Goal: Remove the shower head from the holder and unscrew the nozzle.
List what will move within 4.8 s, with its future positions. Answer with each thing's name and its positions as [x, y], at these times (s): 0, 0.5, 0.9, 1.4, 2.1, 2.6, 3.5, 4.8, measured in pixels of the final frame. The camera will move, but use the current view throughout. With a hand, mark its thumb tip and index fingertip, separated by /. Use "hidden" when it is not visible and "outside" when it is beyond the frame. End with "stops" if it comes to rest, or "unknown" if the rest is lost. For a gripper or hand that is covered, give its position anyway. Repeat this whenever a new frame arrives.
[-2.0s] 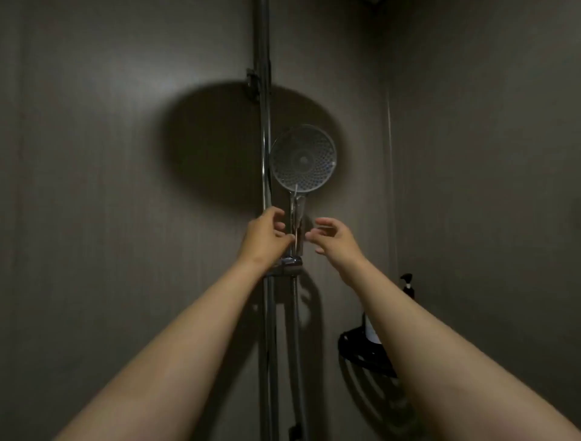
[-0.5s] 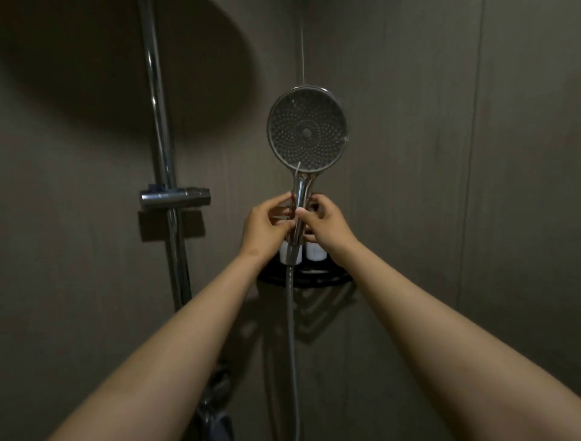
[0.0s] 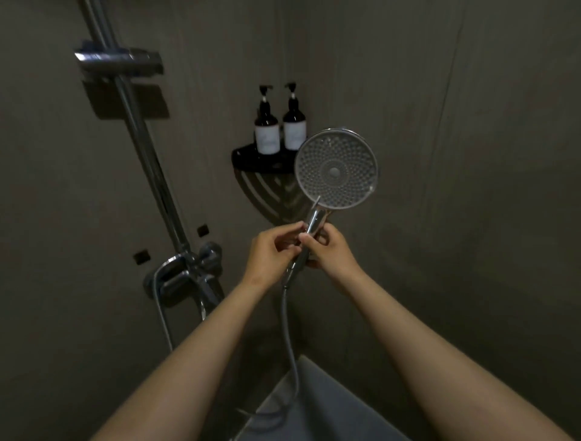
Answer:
chrome handheld shower head: [331, 182] [361, 267] [375, 285] [389, 291] [407, 311] [402, 321] [399, 335] [395, 319]
flexible metal shower hose: [283, 406] [188, 415] [198, 397] [189, 415] [194, 417] [191, 416] [193, 408] [195, 403]
left hand: [297, 249]/[301, 222] [302, 331]/[298, 306] [302, 349]/[299, 354] [298, 348]/[300, 368] [306, 361]/[303, 372] [302, 363]/[305, 379] [300, 379]/[299, 393] [289, 351]/[293, 378]
right hand: [301, 235]/[303, 228] [315, 301]/[320, 300] [324, 314]/[327, 312] [334, 314]/[334, 312] [345, 324]/[345, 322] [342, 335]/[342, 333] [339, 348]/[341, 348] [339, 331]/[339, 329]

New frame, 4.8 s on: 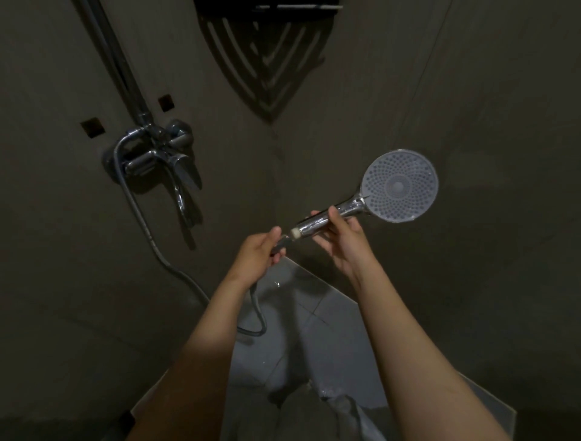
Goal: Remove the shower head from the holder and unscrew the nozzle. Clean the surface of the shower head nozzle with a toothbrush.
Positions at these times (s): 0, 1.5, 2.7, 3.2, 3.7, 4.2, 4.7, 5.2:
chrome handheld shower head: [389, 191] [338, 114] [258, 31] outside outside outside outside outside
flexible metal shower hose: [186, 277] [190, 261] [164, 236] [259, 128] [257, 55] [247, 58] [252, 59] [244, 9]
white toothbrush: [303, 7] [303, 7] [303, 7] [303, 7] [303, 7] [284, 7] outside outside
left hand: [279, 228]/[283, 250] [316, 197]/[305, 175] [290, 119]/[281, 108] [260, 28]/[267, 2] outside outside outside outside
right hand: [328, 209]/[328, 207] [297, 170]/[297, 168] [290, 112]/[289, 92] [297, 4]/outside outside outside/[294, 4] outside outside

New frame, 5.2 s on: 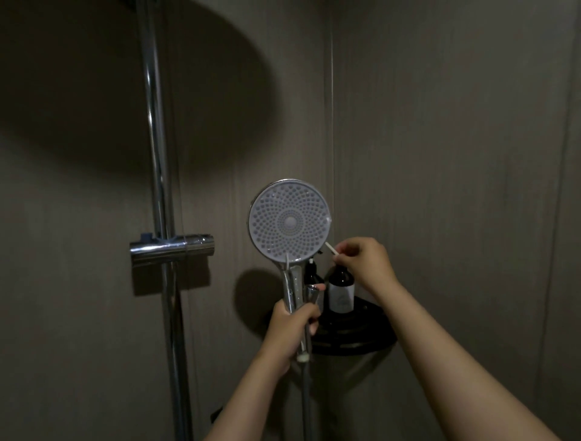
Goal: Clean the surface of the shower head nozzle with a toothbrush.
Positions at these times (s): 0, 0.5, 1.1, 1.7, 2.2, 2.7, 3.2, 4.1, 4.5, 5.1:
chrome handheld shower head: [290, 235] [272, 305] outside outside outside outside outside outside outside outside
flexible metal shower hose: [307, 402] outside outside outside outside outside outside outside outside outside
white toothbrush: [336, 253] [349, 332] outside outside outside outside outside outside outside outside
left hand: [321, 311]/[327, 289] [321, 400]/[324, 369] outside outside outside outside outside outside outside outside
right hand: [334, 258]/[333, 254] [346, 335]/[344, 332] outside outside outside outside outside outside outside outside

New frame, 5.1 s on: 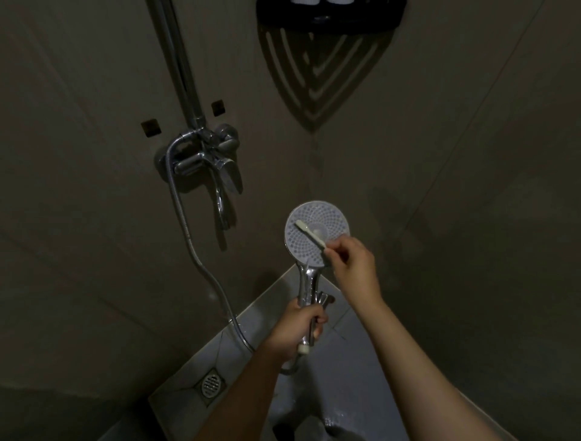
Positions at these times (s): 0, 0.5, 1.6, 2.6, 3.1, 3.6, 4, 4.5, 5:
chrome handheld shower head: [315, 245] [321, 247] [332, 242] [326, 238] [326, 240] [327, 231] [320, 228] [311, 228] [306, 227]
white toothbrush: [322, 245] [333, 232] [355, 224] [359, 220] [341, 228] [333, 250] [347, 251] [353, 250] [368, 247]
left hand: [324, 319]/[325, 317] [325, 320]/[322, 320] [333, 316]/[338, 310] [331, 314]/[339, 310] [334, 315]/[332, 315] [337, 309]/[335, 308] [331, 304]/[340, 297] [329, 302]/[339, 287] [326, 301]/[334, 287]
right hand: [328, 252]/[325, 251] [337, 240]/[335, 241] [359, 233]/[356, 233] [364, 228]/[361, 230] [346, 237]/[345, 237] [341, 260]/[339, 259] [352, 260]/[350, 258] [359, 260]/[357, 258] [374, 256]/[372, 252]

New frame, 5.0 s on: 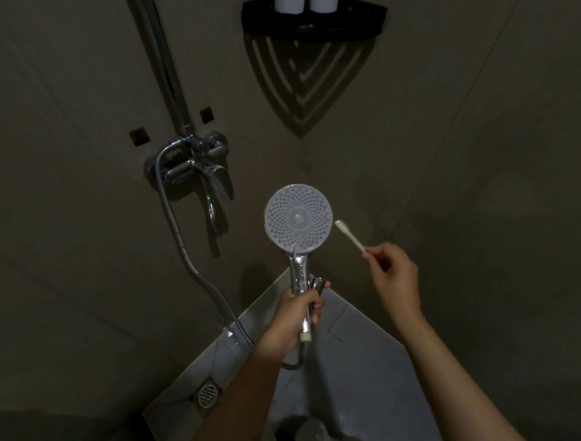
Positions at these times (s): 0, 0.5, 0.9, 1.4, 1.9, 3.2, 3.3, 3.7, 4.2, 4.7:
chrome handheld shower head: [299, 230] [313, 232] [313, 233] [316, 235] [316, 235] [292, 231] [295, 231] [278, 234] [260, 240] [271, 252]
flexible metal shower hose: [201, 280] [200, 278] [198, 282] [199, 279] [199, 281] [216, 281] [219, 278] [219, 276] [214, 283] [215, 276]
white toothbrush: [360, 247] [316, 254] [347, 229] [316, 230] [374, 206] [371, 288] [355, 285] [379, 293] [365, 297] [355, 288]
left hand: [321, 303]/[329, 289] [328, 306]/[329, 305] [325, 308]/[330, 300] [330, 312]/[332, 308] [327, 304]/[336, 296] [330, 246]/[338, 246] [334, 245]/[340, 245] [325, 247]/[333, 245] [319, 245]/[316, 248] [317, 241]/[321, 247]
right hand: [367, 256]/[364, 253] [328, 261]/[328, 261] [352, 237]/[351, 237] [328, 234]/[327, 234] [378, 217]/[375, 207] [378, 294]/[371, 293] [368, 296]/[361, 293] [385, 303]/[378, 296] [378, 307]/[372, 301] [374, 301]/[365, 294]

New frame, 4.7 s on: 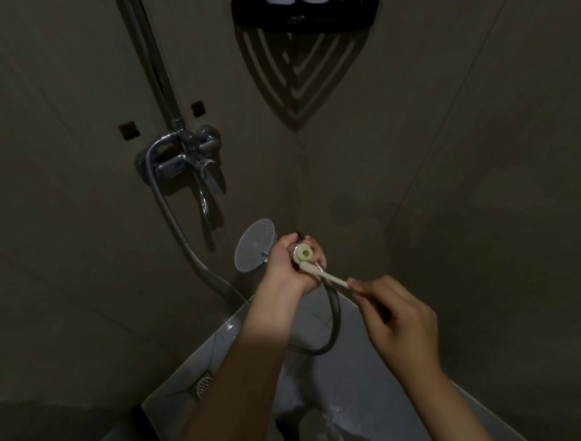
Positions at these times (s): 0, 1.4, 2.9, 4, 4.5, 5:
chrome handheld shower head: [260, 246] [269, 260] [302, 182] [312, 200] [312, 196] [306, 191]
flexible metal shower hose: [203, 270] [198, 277] [181, 272] [185, 267] [191, 268] [190, 269]
white toothbrush: [340, 282] [327, 280] [345, 256] [339, 188] [368, 189] [352, 220]
left hand: [306, 235]/[309, 241] [306, 241]/[303, 244] [319, 269]/[321, 245] [318, 280]/[323, 255] [320, 278]/[324, 252] [322, 274]/[325, 248]
right hand: [359, 295]/[350, 288] [339, 295]/[334, 291] [353, 270]/[346, 262] [343, 203]/[339, 200] [370, 204]/[364, 200] [361, 234]/[357, 231]

